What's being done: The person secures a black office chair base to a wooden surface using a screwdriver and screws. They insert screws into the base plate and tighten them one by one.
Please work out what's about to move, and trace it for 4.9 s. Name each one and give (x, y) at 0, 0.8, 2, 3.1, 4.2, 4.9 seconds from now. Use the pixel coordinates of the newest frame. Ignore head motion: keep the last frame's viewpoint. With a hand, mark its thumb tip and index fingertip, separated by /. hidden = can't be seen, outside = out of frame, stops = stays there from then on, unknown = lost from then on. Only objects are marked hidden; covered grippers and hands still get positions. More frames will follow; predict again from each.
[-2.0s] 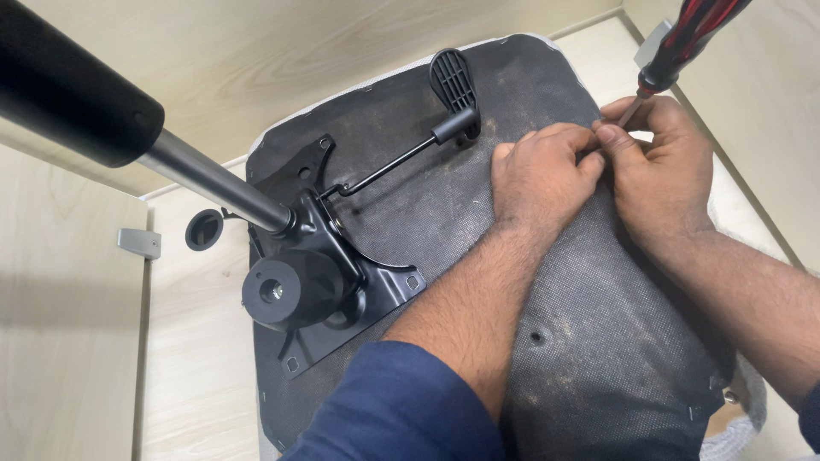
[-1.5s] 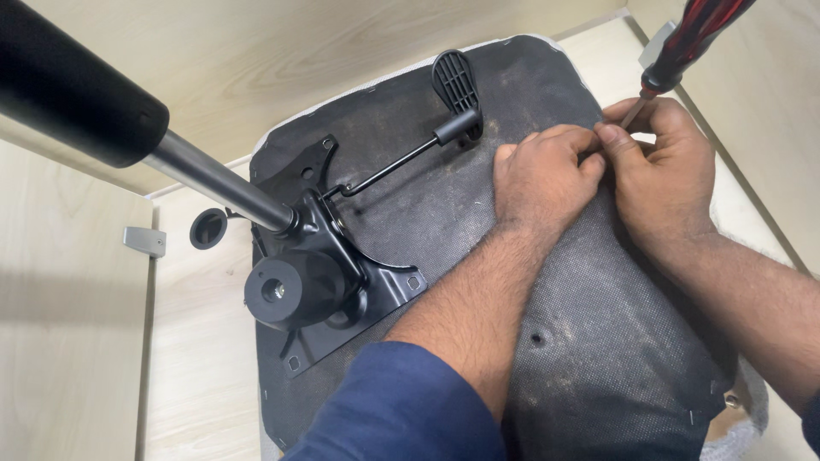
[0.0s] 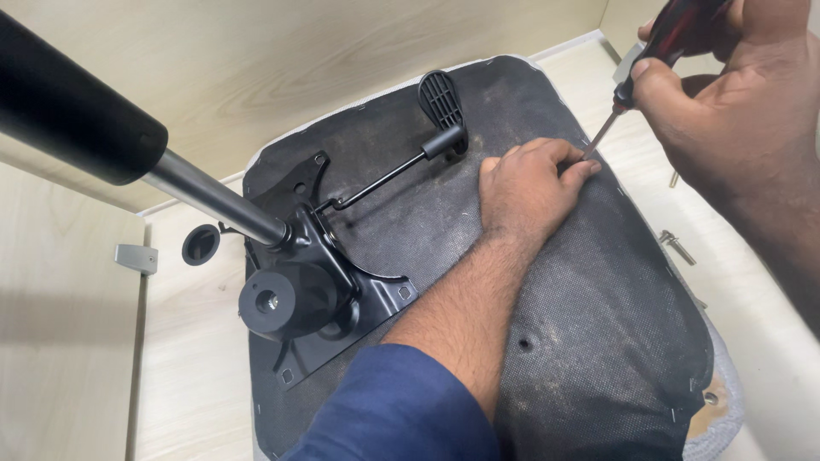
left hand: (596, 167)/(577, 169) (602, 170)/(585, 158) (581, 161)/(598, 141) (570, 161)/(590, 139) (601, 173)/(590, 138) (590, 164)/(591, 150)
right hand: (659, 61)/(693, 13) (641, 43)/(663, 11) (651, 51)/(653, 46) (643, 72)/(694, 23) (653, 66)/(696, 22) (645, 68)/(700, 7)

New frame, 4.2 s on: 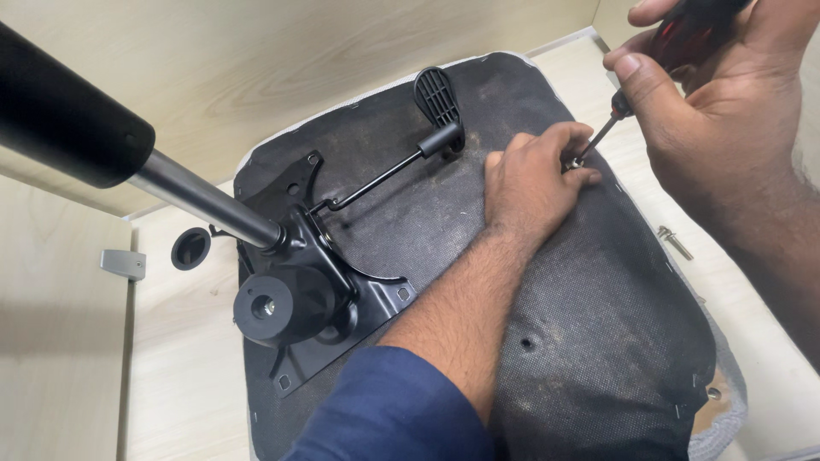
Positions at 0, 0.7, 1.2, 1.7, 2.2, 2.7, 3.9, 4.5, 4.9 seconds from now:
red and black screwdriver: (635, 87) (630, 86) (642, 77) (651, 73) (633, 75) (632, 83) stops
left hand: (596, 175)/(584, 141) (585, 166)/(586, 153) (579, 162)/(594, 146) (591, 161)/(581, 141) (574, 159)/(590, 144) (583, 160)/(585, 145) (578, 161)/(589, 144) (591, 168)/(579, 147) (581, 165)/(591, 139)
right hand: (650, 70)/(694, 27) (642, 71)/(698, 11) (649, 61)/(701, 2) (666, 55)/(673, 39) (661, 52)/(661, 47) (642, 63)/(654, 41) (644, 61)/(662, 32) (647, 49)/(674, 18) (649, 57)/(684, 18)

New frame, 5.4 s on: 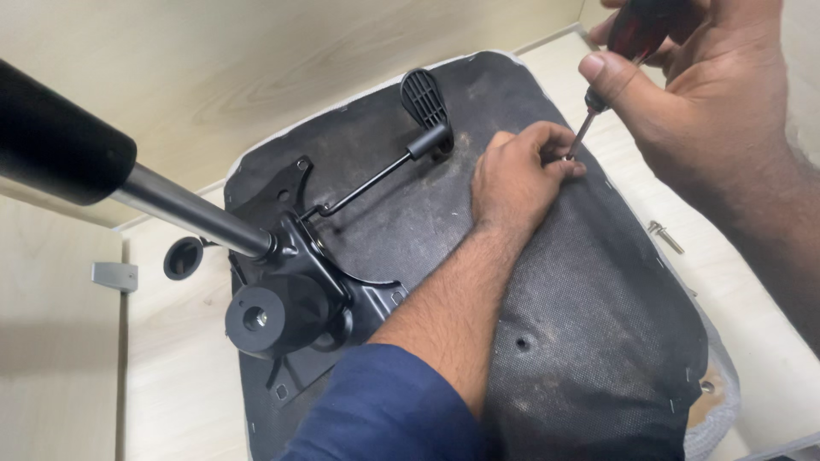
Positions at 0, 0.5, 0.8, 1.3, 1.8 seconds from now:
red and black screwdriver: (606, 85) (606, 89) (610, 87) (614, 87) (619, 96)
left hand: (582, 172)/(568, 153) (569, 166)/(580, 148) (573, 167)/(571, 151) (572, 166)/(585, 145) (581, 176)/(565, 149)
right hand: (616, 68)/(645, 24) (612, 65)/(632, 15) (623, 52)/(640, 32) (634, 59)/(628, 68) (621, 63)/(632, 48)

